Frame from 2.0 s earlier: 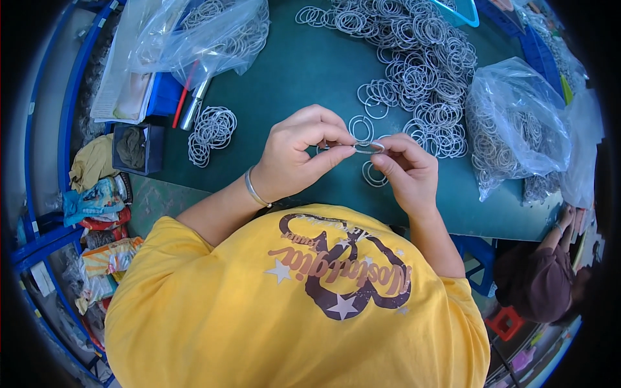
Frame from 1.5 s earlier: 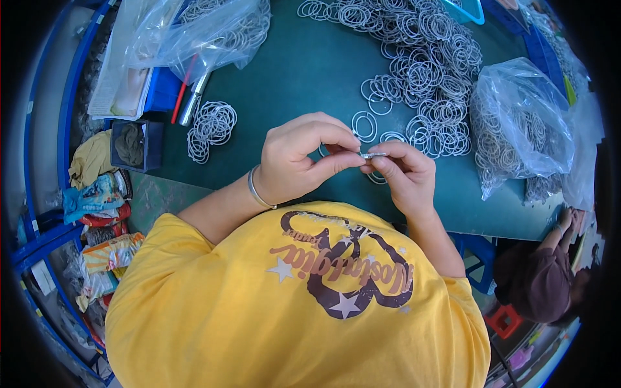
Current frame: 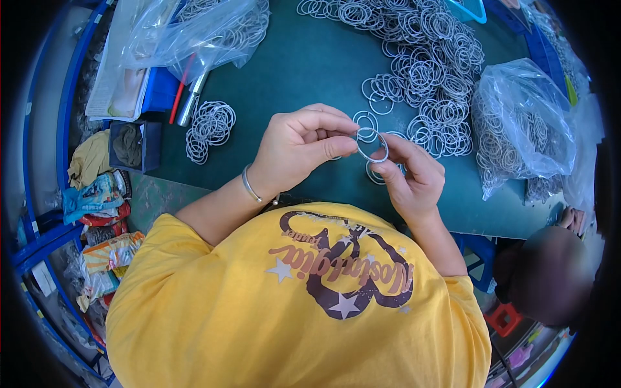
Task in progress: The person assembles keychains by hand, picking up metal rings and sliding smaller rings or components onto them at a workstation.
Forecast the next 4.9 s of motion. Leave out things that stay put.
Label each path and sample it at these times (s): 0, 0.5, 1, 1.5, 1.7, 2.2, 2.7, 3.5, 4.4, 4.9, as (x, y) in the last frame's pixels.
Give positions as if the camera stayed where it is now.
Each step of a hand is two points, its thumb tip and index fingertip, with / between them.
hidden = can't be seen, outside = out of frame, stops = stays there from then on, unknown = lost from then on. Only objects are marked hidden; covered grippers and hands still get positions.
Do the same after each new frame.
nested pair of metal rings: (366, 125) (366, 125) (366, 125) (366, 125) (369, 120) (374, 134) (377, 137) hidden hidden hidden
silver metal ring: hidden hidden (338, 151) (338, 151) (338, 151) (338, 151) (338, 151) (338, 151) (360, 152) (368, 149)
linked silver metal rings: hidden hidden (331, 134) (331, 134) (331, 134) (331, 134) (337, 135) (344, 136) (361, 138) (361, 138)
left hand: (348, 145)/(355, 131) (348, 141)/(354, 131) (244, 2)/outside (328, 123)/(331, 95) (335, 158)/(344, 123) (358, 132)/(361, 129) (353, 126)/(356, 116) (338, 145)/(335, 120) (343, 143)/(343, 133) (354, 150)/(354, 141)
right hand: (367, 163)/(382, 135) (370, 154)/(378, 144) (388, 146)/(389, 136) (363, 141)/(378, 121) (368, 139)/(377, 126) (377, 147)/(385, 136) (401, 134)/(399, 115) (547, 129)/(554, 120) (374, 151)/(377, 142) (377, 151)/(377, 142)

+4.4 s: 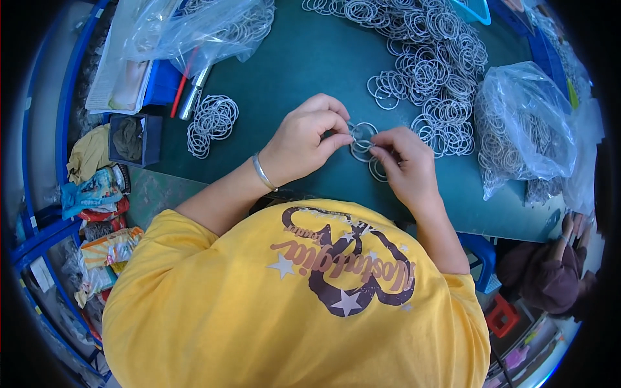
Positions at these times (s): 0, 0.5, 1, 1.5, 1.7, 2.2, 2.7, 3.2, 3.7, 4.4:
silver metal ring: (364, 148) (373, 145) (380, 142) (379, 147) (376, 148) (375, 139) (378, 140) (379, 146) (378, 147) hidden
linked silver metal rings: (364, 135) (364, 135) (364, 135) (364, 135) (364, 135) (364, 135) (364, 135) (364, 135) (364, 135) (347, 134)
left hand: (346, 139)/(346, 129) (357, 147)/(358, 138) (358, 144)/(360, 136) (360, 155)/(360, 142) (359, 153)/(358, 143) (351, 147)/(358, 134) (347, 143)/(357, 130) (353, 151)/(359, 134) (351, 144)/(359, 129) (304, 62)/(302, 45)
right hand: (377, 148)/(380, 139) (380, 148)/(381, 139) (386, 146)/(390, 137) (382, 150)/(376, 144) (392, 144)/(374, 141) (386, 154)/(395, 136) (384, 154)/(395, 133) (388, 157)/(391, 135) (379, 152)/(394, 146) (364, 137)/(367, 126)

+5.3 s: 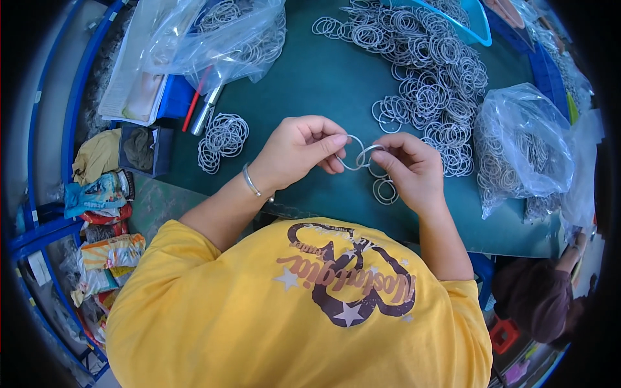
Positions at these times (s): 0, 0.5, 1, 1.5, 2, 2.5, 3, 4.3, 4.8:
linked silver metal rings: (361, 156) (369, 162) (375, 149) (375, 160) (377, 153) (380, 156) (376, 162) (371, 175) (377, 159)
left hand: (344, 138)/(346, 141) (354, 155)/(359, 140) (358, 159)/(360, 150) (356, 164)/(362, 148) (357, 159)/(360, 136) (360, 172)/(369, 126) (359, 174)/(371, 141) (358, 164)/(368, 155) (351, 164)/(358, 155)
right hand: (375, 153)/(375, 148) (387, 147)/(382, 141) (388, 158)/(385, 149) (384, 165)/(391, 153) (385, 176)/(410, 156) (389, 173)/(397, 147) (384, 169)/(389, 154) (381, 159)/(364, 149) (390, 162)/(389, 150)

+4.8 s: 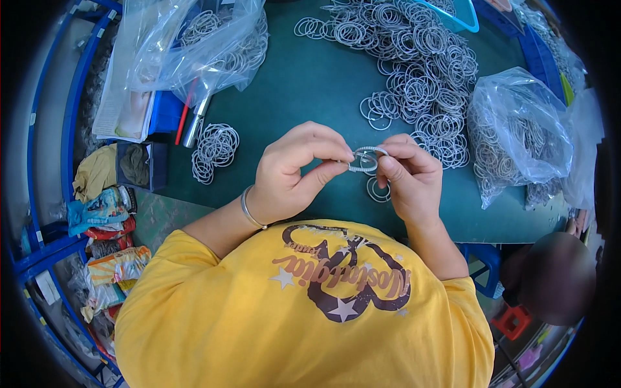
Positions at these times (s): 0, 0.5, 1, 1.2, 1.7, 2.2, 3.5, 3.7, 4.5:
left hand: (340, 166)/(347, 157) (346, 173)/(353, 166) (334, 170)/(344, 153) (339, 167)/(347, 144) (341, 163)/(346, 154) (341, 171)/(349, 142) (356, 186)/(369, 164) (358, 185)/(371, 167) (286, 76)/(290, 66)

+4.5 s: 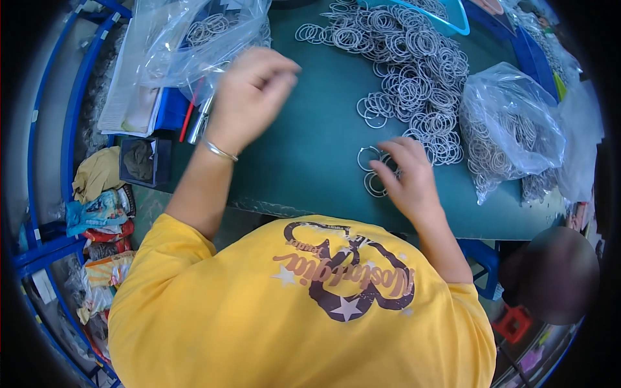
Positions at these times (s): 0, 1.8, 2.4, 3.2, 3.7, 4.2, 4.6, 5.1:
silver metal ring: (370, 158) (365, 158) (374, 152) (365, 157) (339, 138) hidden hidden hidden
nested pair of metal rings: hidden hidden hidden hidden (397, 166) (391, 160) (378, 150) (383, 150)
left hand: (288, 76)/(291, 67) (346, 158)/(354, 147) (349, 155)/(359, 144) (347, 147)/(363, 142) (333, 126)/(339, 119) (314, 95)/(313, 83) (371, 152)/(373, 139) (369, 152)/(380, 146)
right hand: (379, 162)/(384, 146) (377, 157)/(383, 150) (378, 160)/(374, 147) (369, 169)/(380, 148) (376, 160)/(385, 143) (400, 156)/(400, 146) (387, 149)/(390, 142) (396, 142)/(389, 141)

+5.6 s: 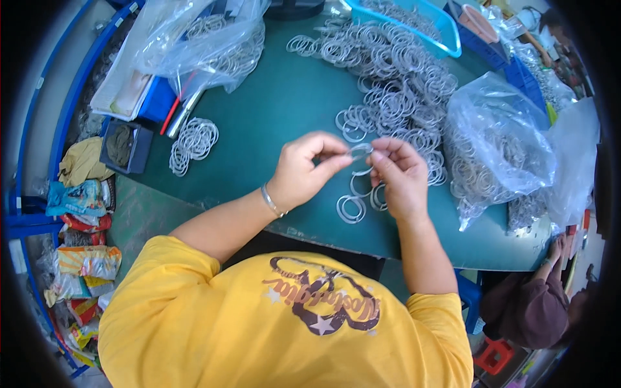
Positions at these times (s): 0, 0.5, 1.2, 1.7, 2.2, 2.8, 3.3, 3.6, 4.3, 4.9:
nested pair of metal rings: (361, 151) (331, 135) (345, 139) (353, 147) hidden hidden hidden hidden hidden hidden
silver metal ring: (362, 184) (362, 184) (362, 184) (362, 184) (362, 184) (354, 175) (351, 166) (349, 166) (350, 162) (357, 170)
left hand: (344, 161)/(342, 154) (329, 136)/(330, 120) (341, 155)/(345, 121) (331, 141)/(337, 135) (341, 153)/(343, 148) (341, 181)/(341, 173) (335, 170)/(336, 160) (333, 167)/(337, 150) (330, 156)/(342, 149) (330, 163)/(340, 154)
right hand: (372, 156)/(372, 142) (425, 65)/(423, 59) (351, 161)/(351, 145) (370, 151)/(364, 131) (548, 131)/(551, 127) (364, 177)/(372, 172) (356, 176)/(362, 161) (354, 175)/(359, 161) (347, 182)/(366, 156) (357, 184)/(381, 155)

